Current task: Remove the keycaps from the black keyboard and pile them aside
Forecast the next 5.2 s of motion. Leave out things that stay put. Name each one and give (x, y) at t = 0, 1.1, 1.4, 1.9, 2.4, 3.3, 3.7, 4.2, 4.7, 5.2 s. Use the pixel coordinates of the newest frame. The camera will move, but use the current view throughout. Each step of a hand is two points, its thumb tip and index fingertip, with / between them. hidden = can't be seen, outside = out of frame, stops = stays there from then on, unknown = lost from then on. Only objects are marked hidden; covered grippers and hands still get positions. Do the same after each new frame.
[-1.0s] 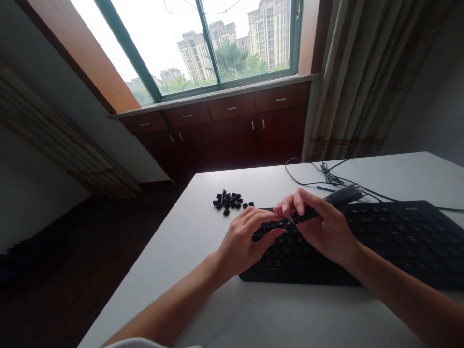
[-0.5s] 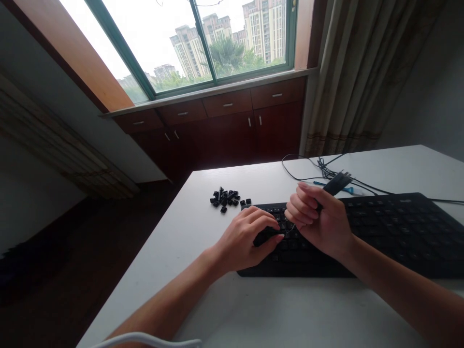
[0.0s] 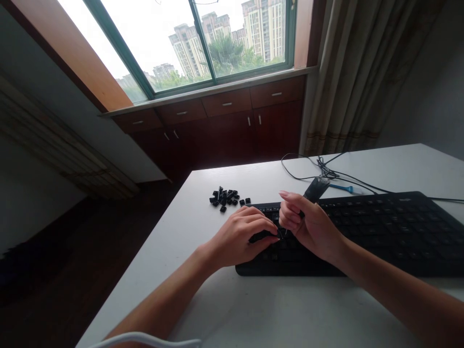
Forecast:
dark grey keycap puller: (308, 198) (307, 202) (300, 206) (302, 205) (299, 215) (302, 216) (304, 217) (314, 209) (328, 202) (330, 205)
left hand: (278, 241)/(278, 235) (277, 238)/(278, 238) (279, 242)/(276, 233) (282, 241)/(276, 236) (282, 247)/(292, 216) (289, 246)/(288, 213) (289, 245)/(288, 214) (286, 239)/(291, 212) (277, 246)/(267, 238) (254, 226)/(248, 219)
right hand: (281, 192)/(300, 213) (280, 195)/(292, 218) (273, 202)/(283, 225) (276, 214)/(283, 235) (268, 222)/(287, 245) (270, 216)/(283, 241) (274, 215)/(284, 240) (277, 209)/(292, 234) (286, 196)/(299, 223) (285, 198)/(297, 226)

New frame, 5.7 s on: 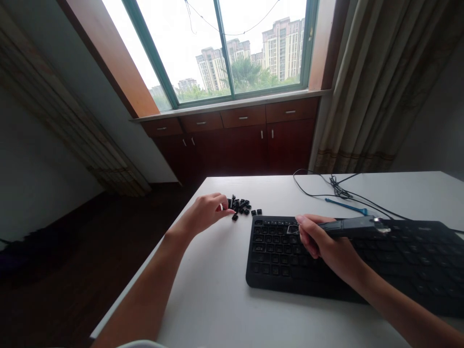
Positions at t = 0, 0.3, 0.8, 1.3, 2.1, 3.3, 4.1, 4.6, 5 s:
dark grey keycap puller: (342, 228) (340, 229) (338, 229) (340, 230) (350, 240) (331, 228) (312, 224) (303, 221) (319, 224)
left hand: (235, 211)/(226, 211) (233, 214)/(232, 215) (236, 215)/(236, 218) (263, 231)/(261, 228) (308, 309)/(285, 266) (293, 258)/(295, 252) (291, 259)/(296, 256) (290, 262)/(296, 258) (296, 266)/(296, 241)
right hand: (296, 216)/(308, 246) (295, 218)/(306, 246) (294, 218)/(306, 246) (292, 218)/(305, 248) (305, 229)/(307, 243) (298, 224)/(312, 264) (286, 224)/(302, 253) (286, 224)/(298, 252) (292, 224)/(300, 252)

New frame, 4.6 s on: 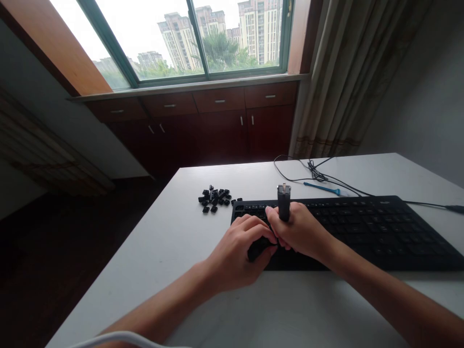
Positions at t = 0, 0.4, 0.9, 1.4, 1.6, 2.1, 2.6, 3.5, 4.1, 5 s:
dark grey keycap puller: (283, 208) (299, 209) (298, 217) (298, 224) (303, 223) (305, 224) (302, 220) (298, 214) (311, 227) (328, 214)
left hand: (272, 249)/(277, 245) (278, 253)/(277, 228) (293, 250)/(301, 216) (285, 247)/(294, 220) (284, 248)/(293, 222) (286, 252)/(295, 223) (284, 250)/(293, 219) (282, 256)/(293, 216) (279, 246)/(291, 223) (236, 201)/(241, 197)
right hand: (267, 212)/(279, 238) (273, 211)/(282, 238) (266, 221)/(286, 253) (267, 222)/(273, 251) (269, 221)/(273, 251) (276, 218)/(280, 249) unknown

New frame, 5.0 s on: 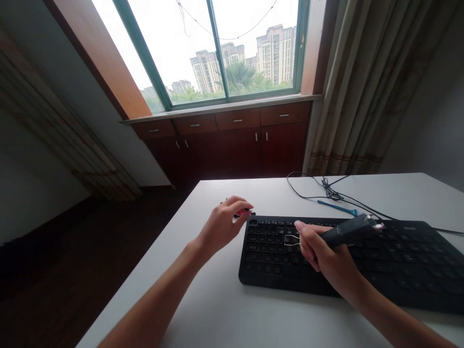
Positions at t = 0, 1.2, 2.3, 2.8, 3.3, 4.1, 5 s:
dark grey keycap puller: (341, 234) (340, 225) (321, 224) (313, 228) (310, 227) (308, 229) (306, 233)
left hand: (251, 214)/(255, 211) (259, 223)/(269, 214) (293, 264)/(299, 250) (297, 264)/(304, 258) (298, 270)/(306, 257) (293, 266)/(302, 255) (296, 266)/(298, 256)
right hand: (295, 223)/(312, 258) (301, 210)/(302, 232) (297, 220)/(319, 256) (291, 228)/(310, 259) (293, 233)/(310, 264) (299, 244)/(315, 271) (294, 236)/(313, 259)

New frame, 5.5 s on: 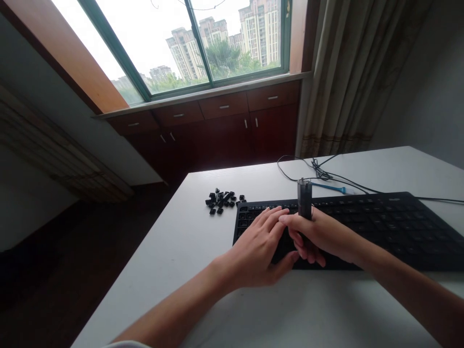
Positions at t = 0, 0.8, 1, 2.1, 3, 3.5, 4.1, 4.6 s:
dark grey keycap puller: (304, 206) (284, 211) (288, 212) (313, 200) (316, 204) (311, 206) (290, 207) (279, 204)
left hand: (296, 255)/(297, 222) (300, 248)/(303, 231) (299, 248)/(302, 214) (278, 244)/(274, 238) (235, 198)/(240, 195) (273, 216)/(277, 209) (273, 212)/(278, 209) (273, 215)/(277, 203)
right hand: (281, 220)/(298, 243) (269, 224)/(284, 242) (274, 222)/(287, 243) (291, 200)/(284, 218) (288, 205)/(278, 200) (284, 209)/(277, 203) (277, 218)/(279, 212) (278, 214)/(270, 202)

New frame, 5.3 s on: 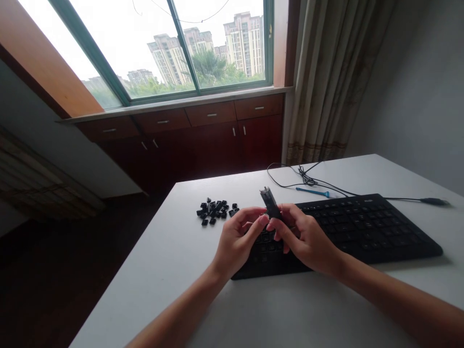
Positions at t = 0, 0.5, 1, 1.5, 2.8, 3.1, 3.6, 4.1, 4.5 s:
dark grey keycap puller: (273, 211) (303, 212) (312, 203) (311, 203) (295, 213) (303, 211) (301, 209) (306, 217) (310, 210)
left hand: (267, 221)/(268, 213) (266, 221)/(267, 220) (271, 234)/(268, 216) (272, 238)/(274, 223) (275, 242)/(282, 232) (272, 238)/(283, 233) (274, 239)/(282, 234) (274, 239)/(283, 227) (273, 238)/(282, 228)
right hand: (273, 227)/(269, 215) (284, 211)/(287, 233) (289, 198)/(285, 219) (285, 202)/(289, 230) (276, 219)/(286, 243) (276, 217)/(282, 244) (278, 213)/(279, 238) (280, 217)/(292, 250) (279, 215)/(284, 235)

